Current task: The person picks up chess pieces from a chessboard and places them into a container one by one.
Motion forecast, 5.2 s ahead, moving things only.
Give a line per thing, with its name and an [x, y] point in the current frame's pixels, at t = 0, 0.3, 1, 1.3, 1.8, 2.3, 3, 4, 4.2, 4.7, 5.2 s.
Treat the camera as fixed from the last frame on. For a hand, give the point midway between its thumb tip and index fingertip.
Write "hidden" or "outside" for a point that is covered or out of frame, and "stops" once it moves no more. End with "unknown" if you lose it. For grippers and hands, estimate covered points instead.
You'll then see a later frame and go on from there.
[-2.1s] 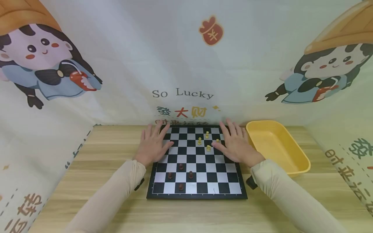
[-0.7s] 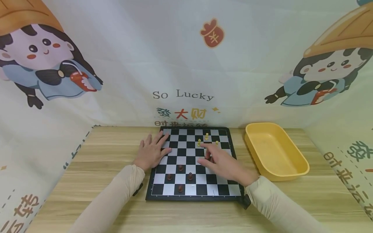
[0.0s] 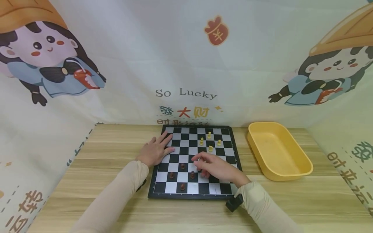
dark brown chess piece: [193, 175] [193, 175] [193, 175] [194, 174] [193, 174] [193, 172] [198, 166] [210, 157] [213, 156] [219, 152] [221, 149]
right hand: [188, 159] [190, 167] [188, 171] [188, 172] [188, 172] [187, 171] [192, 165] [203, 158] [206, 156] [211, 153] [213, 150]

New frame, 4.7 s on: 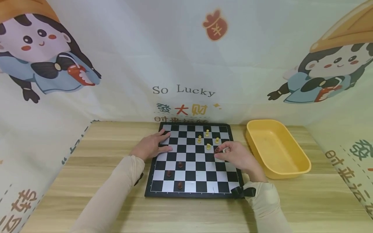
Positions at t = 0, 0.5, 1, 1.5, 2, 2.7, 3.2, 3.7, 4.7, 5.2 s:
dark brown chess piece: [217, 150] [219, 148] [226, 143] [240, 140] [254, 131] [263, 126] [263, 125] [262, 130] [260, 133] [252, 133]
right hand: [209, 151] [211, 149] [217, 145] [230, 143] [243, 135] [251, 128] [251, 128] [251, 132] [249, 136] [250, 136]

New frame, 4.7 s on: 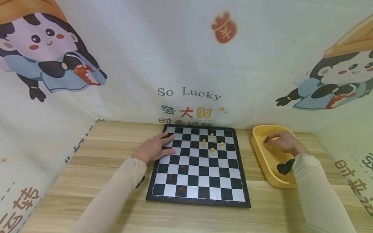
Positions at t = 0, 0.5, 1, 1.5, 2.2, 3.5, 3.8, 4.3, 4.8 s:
dark brown chess piece: [267, 139] [259, 139] stops
right hand: [255, 141] [255, 141] [255, 137] [245, 131] [219, 136] [189, 151] [184, 155] [179, 161] [179, 163]

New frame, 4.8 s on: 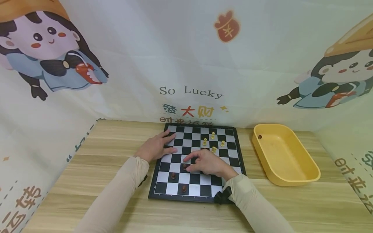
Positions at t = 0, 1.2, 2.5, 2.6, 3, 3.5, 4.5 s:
dark brown chess piece: [185, 167] [185, 166] [190, 164] [191, 164] [197, 160] [203, 154] [221, 140]
right hand: [181, 162] [180, 165] [185, 163] [186, 163] [191, 160] [197, 154] [213, 140]

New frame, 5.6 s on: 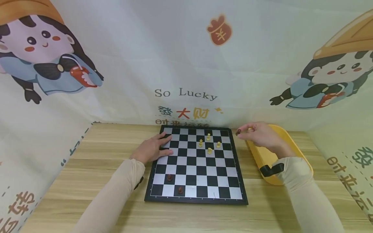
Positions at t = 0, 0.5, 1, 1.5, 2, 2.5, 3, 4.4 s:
dark brown chess piece: [238, 132] [251, 125] [262, 123] [263, 125] [261, 130] [261, 133] [261, 135] [257, 140]
right hand: [230, 134] [241, 127] [250, 124] [252, 127] [251, 131] [250, 134] stops

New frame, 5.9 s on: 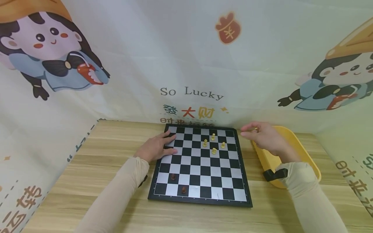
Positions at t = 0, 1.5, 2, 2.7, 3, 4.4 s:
right hand: [233, 132] [191, 158] [182, 167] [177, 180] [178, 183] [178, 183]

